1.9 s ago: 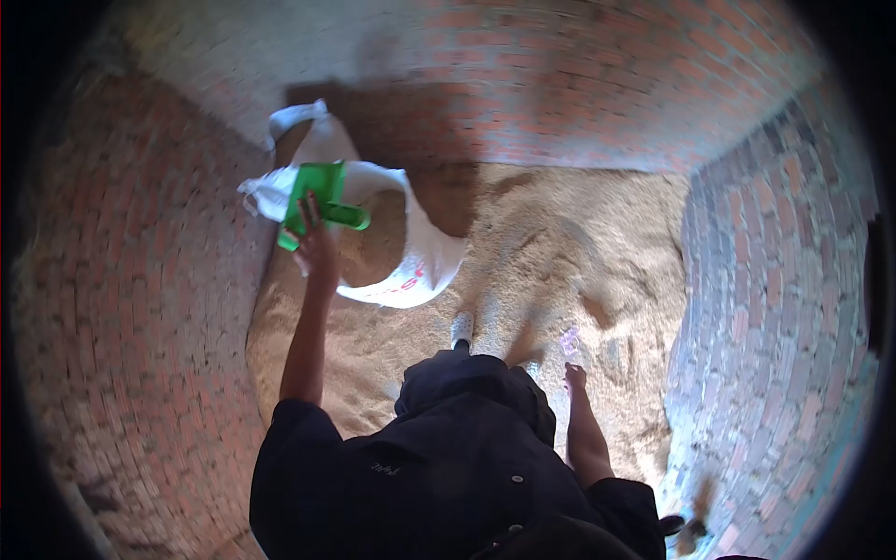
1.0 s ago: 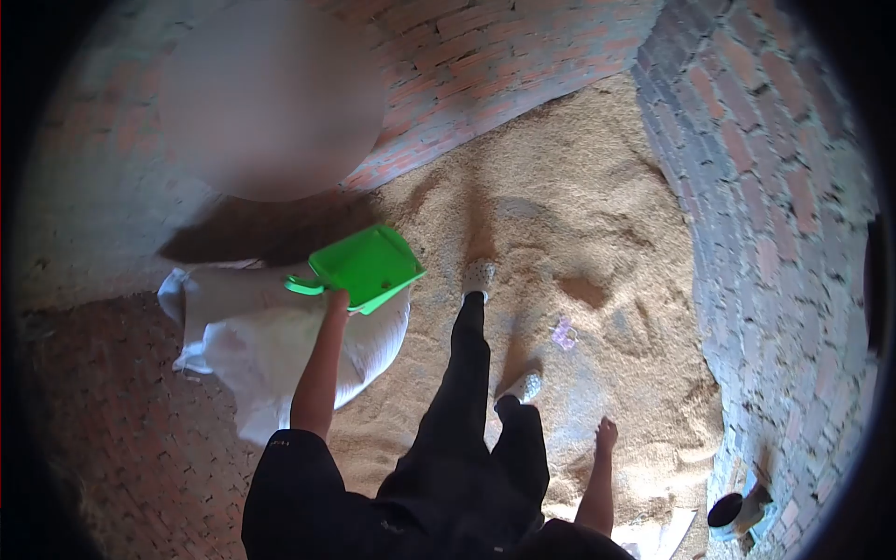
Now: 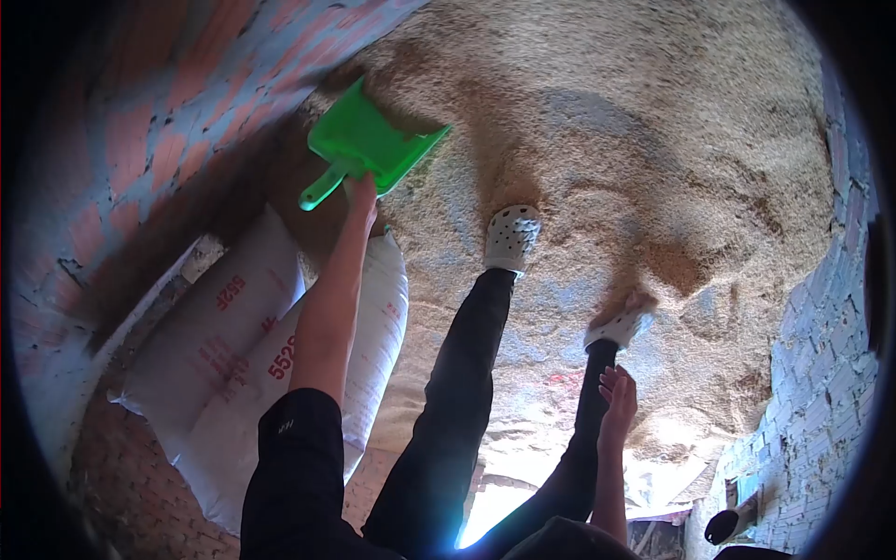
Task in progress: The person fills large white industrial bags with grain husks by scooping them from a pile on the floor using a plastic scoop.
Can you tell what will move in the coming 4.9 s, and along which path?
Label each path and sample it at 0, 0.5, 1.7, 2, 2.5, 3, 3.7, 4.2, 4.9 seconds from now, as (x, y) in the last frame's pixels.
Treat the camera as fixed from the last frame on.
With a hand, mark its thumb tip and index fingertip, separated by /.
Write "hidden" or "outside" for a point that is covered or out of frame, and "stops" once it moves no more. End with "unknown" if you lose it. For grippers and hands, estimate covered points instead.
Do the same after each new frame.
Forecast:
green plastic scoop: (370, 140) (507, 89) (700, 187) (700, 214) (741, 253) (838, 368) hidden (268, 551) (256, 525)
left hand: (369, 165)/(356, 156) (507, 107)/(498, 90) (694, 201)/(689, 188) (692, 234)/(690, 226) (726, 274)/(725, 260) (810, 399)/(816, 376) outside (291, 557)/(281, 550) (274, 531)/(251, 522)
right hand: (626, 378)/(618, 366) (697, 382)/(690, 368) (764, 323)/(760, 328) (793, 259)/(784, 265) (788, 295)/(795, 290) unknown

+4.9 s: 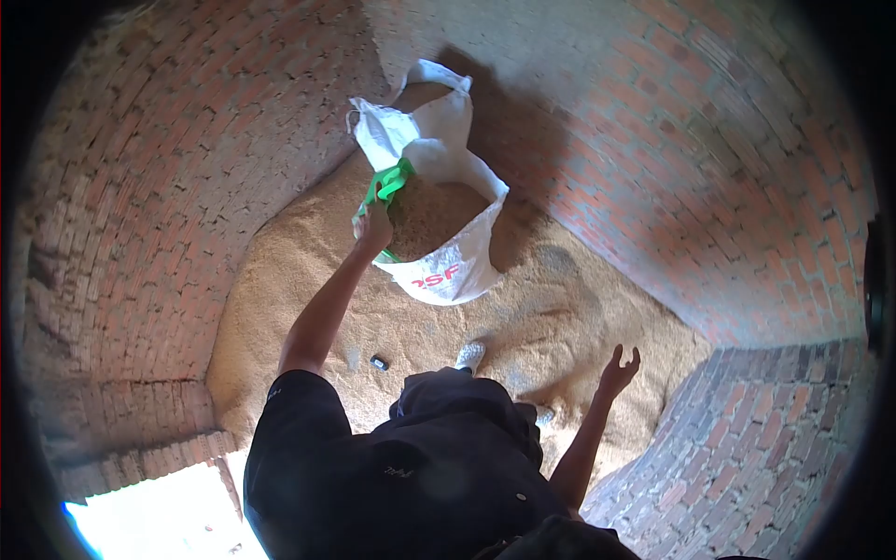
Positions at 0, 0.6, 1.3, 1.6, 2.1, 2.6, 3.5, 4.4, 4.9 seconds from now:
green plastic scoop: (389, 203) (444, 132) (576, 331) (575, 424) (556, 445) (526, 419) (545, 413) (529, 384) (561, 434)
small pink plastic wrapper: hidden hidden hidden hidden hidden (542, 413) (542, 413) (550, 295) (551, 282)
left hand: (384, 224)/(381, 196) (417, 152)/(409, 137) (573, 320)/(571, 309) (577, 411)/(580, 408) (548, 462)/(545, 461) (581, 440)/(583, 448) (592, 441)/(591, 441) (563, 332)/(557, 331) (614, 447)/(622, 449)
right hand: (619, 346)/(635, 348) (608, 391)/(622, 398) (566, 447)/(560, 453) (574, 436)/(570, 461) (535, 445)/(536, 451) (521, 419)/(509, 416) (548, 409)/(540, 411) (535, 374)/(528, 373) (567, 425)/(564, 421)

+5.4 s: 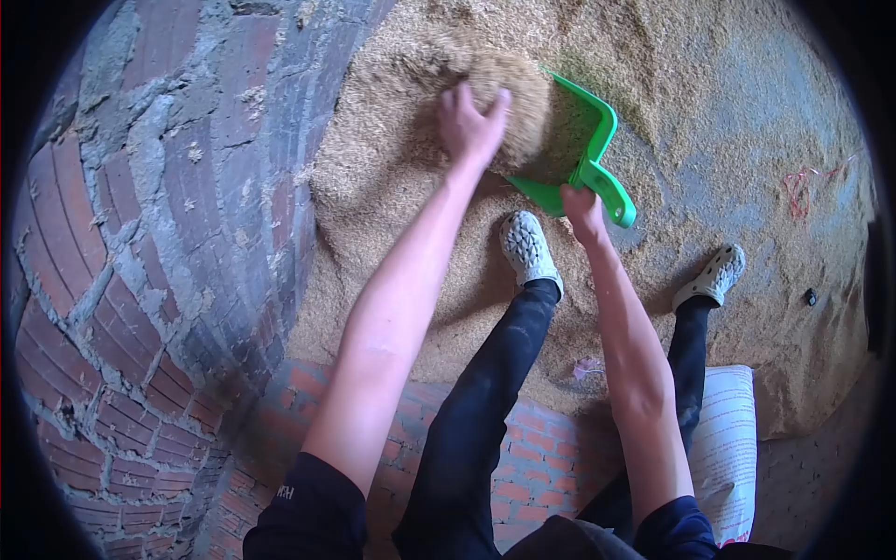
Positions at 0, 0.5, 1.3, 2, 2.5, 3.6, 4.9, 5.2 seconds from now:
green plastic scoop: (571, 144) (563, 135) (628, 184) hidden outside outside (771, 160) outside
left hand: (505, 96)/(464, 84) (338, 150)/(328, 188) (652, 275)/(617, 170) (274, 557)/(270, 532) outside/(550, 514) (636, 527)/(625, 497) (456, 400)/(446, 396) (446, 373)/(435, 375)
right hand: (566, 189)/(570, 192) (565, 172)/(571, 176) (624, 243)/(620, 239) unknown

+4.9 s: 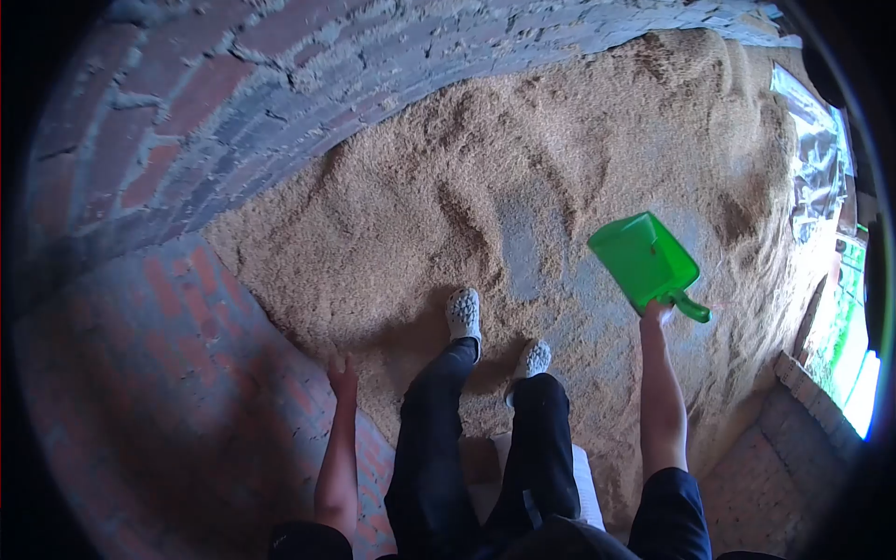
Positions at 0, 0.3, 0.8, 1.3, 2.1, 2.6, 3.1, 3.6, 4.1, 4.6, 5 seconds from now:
green plastic scoop: (645, 260) (656, 176) (501, 149) (450, 208) (531, 224) (749, 406) outside outside outside outside outside
left hand: (349, 354)/(333, 353) (345, 331)/(328, 332) (368, 337)/(356, 339) (358, 256)/(347, 265) (447, 252)/(396, 213) (630, 385)/(629, 360) (732, 441)/(735, 421) (700, 492)/(703, 477) (672, 497)/(675, 479) (591, 489)/(591, 466) (418, 428)/(412, 407)
right hand: (655, 294)/(667, 294) (654, 199)/(664, 204) (497, 185)/(504, 177) (458, 240)/(459, 225) (532, 265)/(542, 232) (715, 456)/(731, 429) outside outside outside outside outside

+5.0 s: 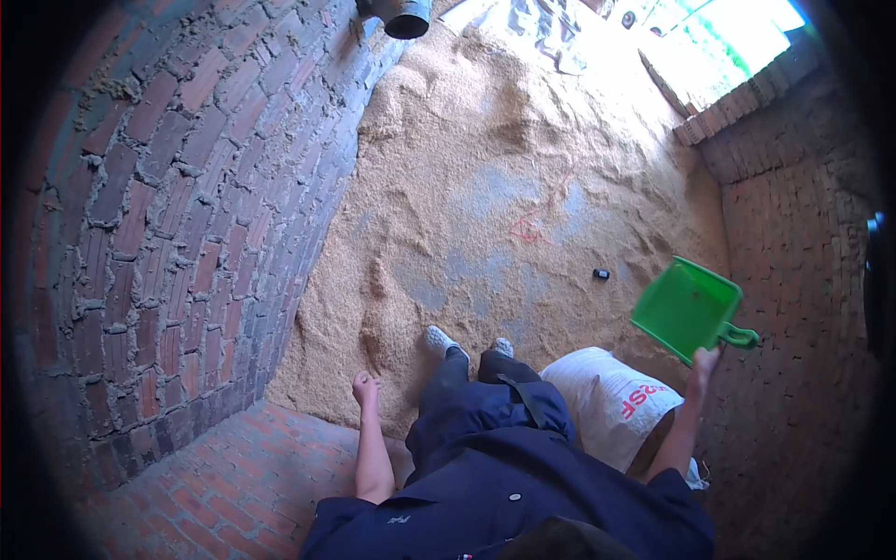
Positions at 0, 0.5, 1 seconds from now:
green plastic scoop: (686, 308) (594, 254) (600, 186)
left hand: (371, 372)/(367, 368) (360, 321)/(360, 326) (393, 275)/(393, 281)
right hand: (702, 346)/(708, 334) (610, 278)/(616, 276) (612, 200)/(618, 201)

